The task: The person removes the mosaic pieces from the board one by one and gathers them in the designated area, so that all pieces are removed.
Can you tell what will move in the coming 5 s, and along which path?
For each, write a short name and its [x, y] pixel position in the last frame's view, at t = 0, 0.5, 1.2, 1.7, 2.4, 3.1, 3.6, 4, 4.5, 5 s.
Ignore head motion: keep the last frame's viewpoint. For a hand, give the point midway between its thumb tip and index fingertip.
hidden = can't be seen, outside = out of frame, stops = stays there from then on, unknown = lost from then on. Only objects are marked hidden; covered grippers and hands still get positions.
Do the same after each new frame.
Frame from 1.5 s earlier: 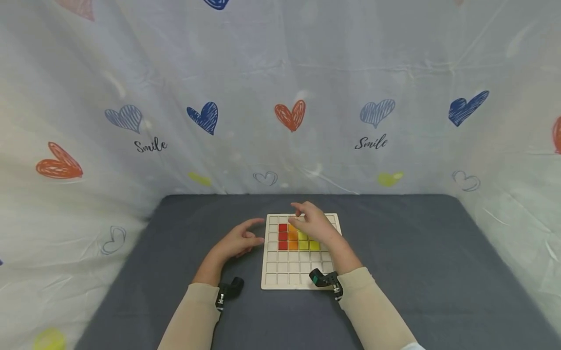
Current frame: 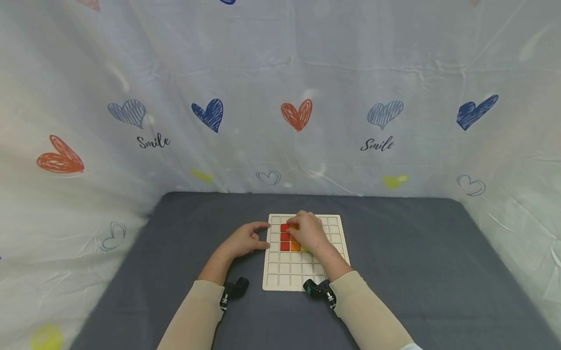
red square tile: [285, 227] [287, 224] [305, 214] [321, 212] [338, 214] [351, 221] [351, 227] stops
right hand: [284, 227] [287, 224] [306, 214] [323, 212] [340, 214] [353, 220] [352, 226] [352, 228] [349, 212] [332, 207]

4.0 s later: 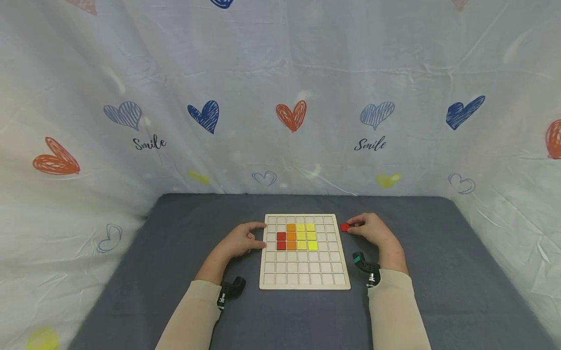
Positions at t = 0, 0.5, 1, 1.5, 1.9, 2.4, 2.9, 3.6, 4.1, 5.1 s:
orange square tile: [291, 227] [291, 227] [291, 227] [291, 227] [291, 227] [291, 227] [291, 227] [291, 225] [295, 215] [325, 201]
right hand: [347, 226] [344, 211] [327, 206] [308, 211] [297, 219] [290, 227] [290, 228] [291, 225] [295, 216] [327, 201]

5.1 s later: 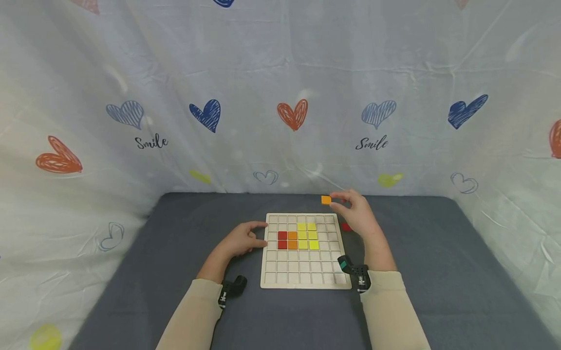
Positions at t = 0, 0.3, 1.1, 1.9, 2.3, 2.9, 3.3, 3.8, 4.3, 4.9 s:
orange square tile: [326, 200] [336, 199] [357, 207] [360, 225] stops
right hand: [328, 201] [338, 200] [360, 207] [364, 225] [364, 226] [361, 213] [346, 206] [326, 209] [310, 219] [302, 226]

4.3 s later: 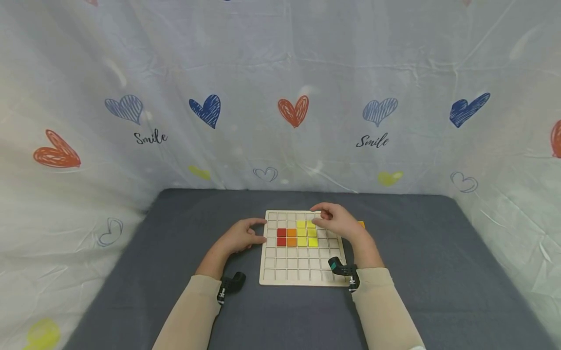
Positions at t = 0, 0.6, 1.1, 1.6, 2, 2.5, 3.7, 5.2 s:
yellow square tile: [302, 224] [302, 224] [301, 224] [302, 221] [307, 214] [319, 204] [367, 202] [374, 224]
right hand: [310, 216] [301, 224] [300, 224] [302, 220] [309, 214] [321, 205] [370, 202] [370, 213]

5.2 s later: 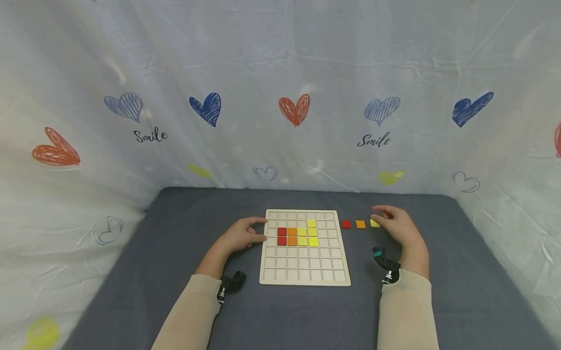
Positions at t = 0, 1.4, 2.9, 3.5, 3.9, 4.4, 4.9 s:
yellow square tile: [312, 224] [312, 224] [321, 214] [345, 206] [356, 205] [371, 207] [385, 213]
right hand: [371, 213] [315, 223] [324, 214] [347, 207] [359, 207] [374, 209] [389, 215]

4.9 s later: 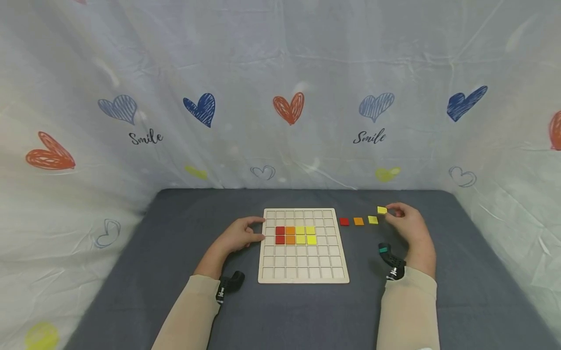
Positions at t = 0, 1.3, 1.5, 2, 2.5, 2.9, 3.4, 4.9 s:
red square tile: [280, 230] [280, 230] [280, 230] [280, 230] [280, 230] [280, 230] [280, 230] [292, 227]
right hand: [386, 212] [381, 209] [367, 204] [323, 204] [296, 217] [284, 226] [282, 230] [294, 228]

